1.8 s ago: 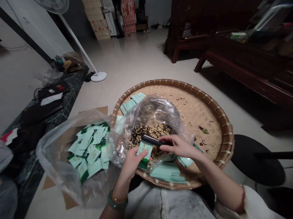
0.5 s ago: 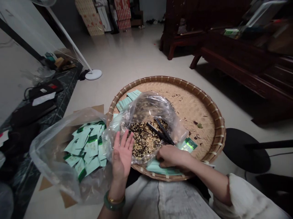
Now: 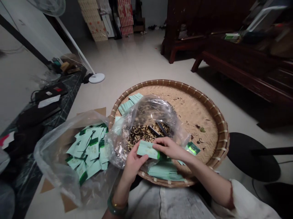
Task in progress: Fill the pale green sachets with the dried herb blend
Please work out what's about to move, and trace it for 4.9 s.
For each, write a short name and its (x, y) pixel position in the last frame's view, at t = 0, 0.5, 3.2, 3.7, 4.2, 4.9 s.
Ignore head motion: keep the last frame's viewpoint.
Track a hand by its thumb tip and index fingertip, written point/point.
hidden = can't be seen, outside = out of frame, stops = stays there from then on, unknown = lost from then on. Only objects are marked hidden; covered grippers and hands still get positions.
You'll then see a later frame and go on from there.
pale green sachet: (149, 150) (146, 150) (121, 131) (123, 130) (122, 123) (137, 142)
stack of pale green sachets: (165, 172) (165, 172) (132, 112) hidden hidden (139, 122)
left hand: (146, 152)/(144, 143) (146, 146)/(146, 149) (122, 129)/(123, 134) (121, 128)/(123, 128) (120, 120)/(122, 121) (137, 137)/(136, 142)
right hand: (152, 147)/(152, 153) (148, 144)/(141, 135) (136, 110)/(130, 105) unknown

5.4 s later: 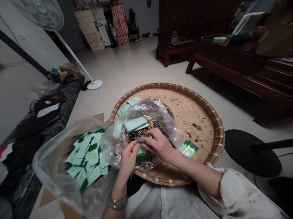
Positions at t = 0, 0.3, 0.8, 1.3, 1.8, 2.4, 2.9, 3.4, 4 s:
pale green sachet: (141, 151) (140, 142) (145, 143) (142, 145) (135, 144) (134, 144) (135, 144) (139, 145) (139, 147)
left hand: (140, 144)/(142, 144) (137, 145)/(138, 144) (136, 145)/(137, 145) (141, 150)/(142, 137) (135, 148)/(134, 138) (135, 148)/(133, 138) (135, 148)/(133, 138) (139, 149)/(138, 137) (140, 150)/(139, 138)
right hand: (144, 143)/(142, 140) (146, 138)/(146, 141) (144, 145)/(145, 147) (141, 142)/(144, 151) (150, 156)/(140, 144) (149, 150)/(145, 145) (152, 146)/(148, 142) (152, 144)/(145, 142) (149, 146)/(141, 141)

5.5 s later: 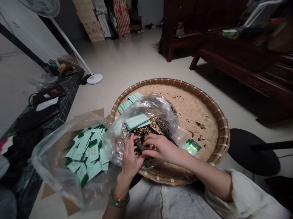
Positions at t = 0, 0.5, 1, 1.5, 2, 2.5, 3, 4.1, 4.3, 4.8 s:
black handheld heat sealer: (163, 132) (163, 132) (163, 132) (163, 132) (163, 132) (163, 132) (163, 132) (162, 130) (162, 132) (160, 139)
pale green sachet: (141, 147) (142, 147) (142, 146) (142, 147) (143, 144) (147, 143) (148, 146) (142, 145) (143, 146) (144, 149)
left hand: (143, 150)/(133, 134) (143, 149)/(134, 133) (143, 148)/(133, 132) (142, 149)/(133, 132) (146, 151)/(140, 135) (148, 155)/(146, 154) (148, 146)/(149, 148) (146, 142)/(145, 141) (149, 146)/(146, 143) (152, 151)/(149, 147)
right hand: (143, 152)/(143, 148) (145, 139)/(141, 142) (151, 136)/(144, 134) (145, 143)/(143, 144) (150, 142)/(148, 144) (150, 136)/(157, 141) (147, 140)/(154, 144) (160, 135)/(161, 123) (164, 137)/(162, 124) (165, 144)/(158, 136)

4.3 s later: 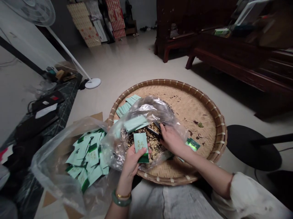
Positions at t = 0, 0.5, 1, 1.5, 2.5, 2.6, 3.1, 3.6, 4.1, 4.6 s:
black handheld heat sealer: (159, 133) (156, 140) (154, 139) (154, 139) (158, 142) (158, 142) (156, 139) (156, 139) (163, 130) (159, 132)
pale green sachet: (141, 148) (143, 151) (143, 152) (144, 154) (144, 152) (144, 152) (144, 152) (143, 153) (141, 149) (147, 156)
left hand: (148, 148)/(145, 144) (151, 152)/(148, 149) (148, 150)/(147, 150) (146, 149)/(146, 145) (147, 146)/(148, 149) (146, 145)/(147, 150) (144, 145)/(145, 149) (144, 146)/(145, 151) (141, 145)/(141, 149) (149, 150)/(149, 149)
right hand: (163, 138)/(160, 125) (163, 144)/(156, 137) (158, 143)/(154, 141) (158, 145)/(154, 141) (151, 141)/(151, 143) (151, 141)/(151, 143) (153, 140)/(151, 138) (152, 141)/(152, 141) (159, 133)/(159, 130) (147, 141)/(149, 146)

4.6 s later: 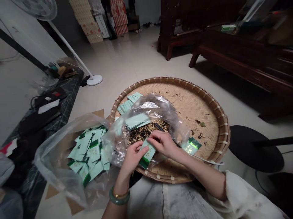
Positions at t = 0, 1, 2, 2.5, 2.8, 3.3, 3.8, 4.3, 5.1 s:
pale green sachet: hidden hidden (130, 126) (130, 126) (130, 127) (129, 132) (142, 151) (143, 154) (144, 141)
left hand: (150, 148)/(150, 147) (119, 135)/(119, 129) (122, 124)/(115, 113) (124, 131)/(122, 123) (124, 131)/(122, 124) (125, 133)/(123, 125) (138, 145)/(136, 145) (140, 145)/(139, 145) (139, 144)/(139, 147)
right hand: (148, 138)/(150, 144) (130, 127)/(132, 124) (133, 133)/(129, 122) (134, 132)/(134, 128) (133, 131)/(130, 126) (130, 133)/(130, 133) (147, 139)/(142, 135) (149, 144)/(143, 139) (148, 141)/(148, 144)

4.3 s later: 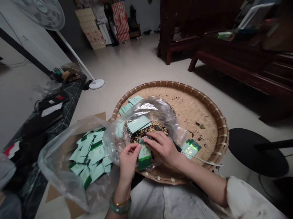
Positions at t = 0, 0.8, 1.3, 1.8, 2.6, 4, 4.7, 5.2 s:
pale green sachet: (144, 154) (145, 142) (147, 145) (138, 145) (136, 145) (144, 145) stops
left hand: (141, 146)/(140, 146) (140, 145)/(140, 148) (146, 150)/(147, 137) (138, 150)/(135, 139) (137, 149)/(133, 139) (144, 150)/(144, 137) stops
right hand: (149, 144)/(144, 139) (148, 141)/(149, 144) (146, 144)/(149, 153) (156, 154)/(150, 145) (151, 155)/(145, 149) (153, 144)/(144, 138) (151, 145)/(143, 132) (152, 144)/(143, 140)

